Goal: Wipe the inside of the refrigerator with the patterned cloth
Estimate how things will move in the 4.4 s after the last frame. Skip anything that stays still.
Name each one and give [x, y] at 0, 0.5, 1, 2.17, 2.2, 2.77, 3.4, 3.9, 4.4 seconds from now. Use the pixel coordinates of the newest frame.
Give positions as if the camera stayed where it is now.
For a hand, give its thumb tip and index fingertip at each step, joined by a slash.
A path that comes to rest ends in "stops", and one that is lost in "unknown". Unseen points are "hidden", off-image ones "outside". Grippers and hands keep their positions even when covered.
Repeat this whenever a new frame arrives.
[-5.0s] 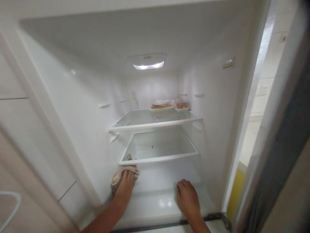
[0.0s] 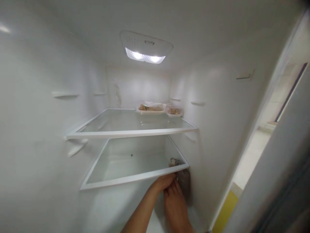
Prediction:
brown patterned cloth: [181, 176] [185, 183] [185, 182] [178, 168] [179, 170] [198, 199] [169, 155] [172, 167] [170, 188]
left hand: [175, 169]/[176, 166] [148, 213]/[154, 199] [111, 229]/[117, 212] [109, 223]/[116, 205] stops
right hand: [168, 194]/[164, 182] [184, 201]/[181, 192] [182, 193]/[177, 181] [174, 175]/[168, 168] [175, 178]/[168, 170] [191, 208]/[182, 201] [165, 162]/[161, 158] [163, 170]/[162, 168] [180, 188]/[176, 186]

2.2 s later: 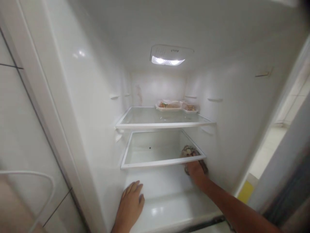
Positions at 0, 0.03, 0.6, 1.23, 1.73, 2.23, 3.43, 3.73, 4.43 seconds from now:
brown patterned cloth: [193, 159] [195, 160] [214, 185] [184, 147] [188, 157] [188, 174] [185, 159] [185, 155] [151, 141]
left hand: [140, 195]/[143, 184] [140, 195]/[143, 184] [140, 195]/[143, 184] [138, 196]/[143, 185] [138, 196]/[142, 185] [138, 195]/[142, 185] [137, 195]/[142, 185] [137, 194]/[143, 182] [136, 183]/[140, 163]
right hand: [190, 164]/[184, 158] [191, 166]/[184, 160] [207, 191]/[199, 186] [181, 153]/[177, 150] [180, 160]/[179, 158] [197, 174]/[193, 172] [194, 162]/[186, 155] [194, 155]/[184, 149] [156, 138]/[153, 137]

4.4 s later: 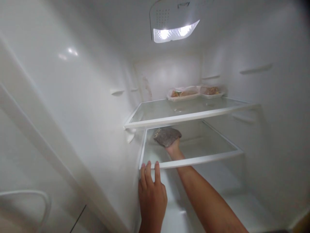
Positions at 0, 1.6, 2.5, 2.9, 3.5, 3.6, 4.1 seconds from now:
brown patterned cloth: [167, 137] [203, 140] [181, 142] [181, 142] [200, 140] [195, 150] [161, 150]
left hand: [157, 183]/[159, 163] [158, 169]/[156, 158] [158, 173]/[157, 161] [158, 171]/[156, 159] [159, 171]/[156, 158] [159, 171]/[157, 158] [157, 173]/[157, 158]
right hand: [173, 133]/[169, 133] [211, 139]/[210, 131] [187, 138]/[183, 134] [186, 137]/[184, 133] [208, 139]/[204, 133] [206, 149]/[201, 144] [169, 144]/[159, 144]

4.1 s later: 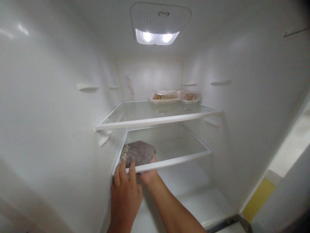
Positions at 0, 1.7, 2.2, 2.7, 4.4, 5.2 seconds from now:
brown patterned cloth: [139, 154] [145, 142] [185, 143] [205, 178] [175, 196] [132, 161]
right hand: [147, 148]/[137, 148] [152, 130]/[146, 129] [196, 140]/[188, 136] [218, 183]/[210, 174] [165, 177]/[158, 157] [199, 191]/[194, 180]

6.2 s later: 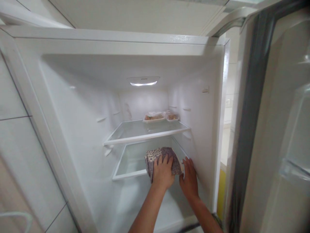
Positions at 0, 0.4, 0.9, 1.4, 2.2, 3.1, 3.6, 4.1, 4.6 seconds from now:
brown patterned cloth: [163, 161] [136, 165] [139, 163] [172, 155] [131, 156] [162, 144] [167, 141] [170, 157] [173, 149]
left hand: [173, 173]/[172, 157] [134, 179]/[143, 163] [144, 174]/[147, 161] [180, 164]/[179, 153] [136, 164]/[137, 154] [169, 149]/[168, 141] [174, 146]/[172, 139] [180, 169]/[177, 158] [183, 158]/[180, 149]
right hand: [185, 174]/[183, 160] [186, 177]/[183, 161] [184, 176]/[183, 161] [185, 177]/[185, 160] [180, 192]/[177, 181] [183, 174]/[179, 161] [184, 173]/[179, 161] [184, 177]/[183, 162] [186, 174]/[183, 160]

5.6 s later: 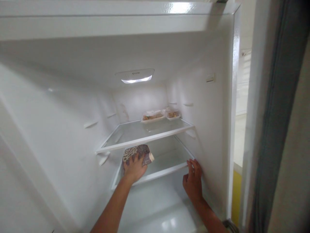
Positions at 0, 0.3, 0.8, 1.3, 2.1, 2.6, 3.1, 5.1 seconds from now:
brown patterned cloth: [137, 156] [157, 157] [179, 155] [142, 172] [115, 149] [122, 137] hidden [136, 148]
left hand: [146, 165]/[144, 155] [168, 167]/[164, 154] [188, 170]/[186, 154] [139, 177]/[139, 177] [120, 162]/[123, 152] [129, 147]/[128, 138] unknown

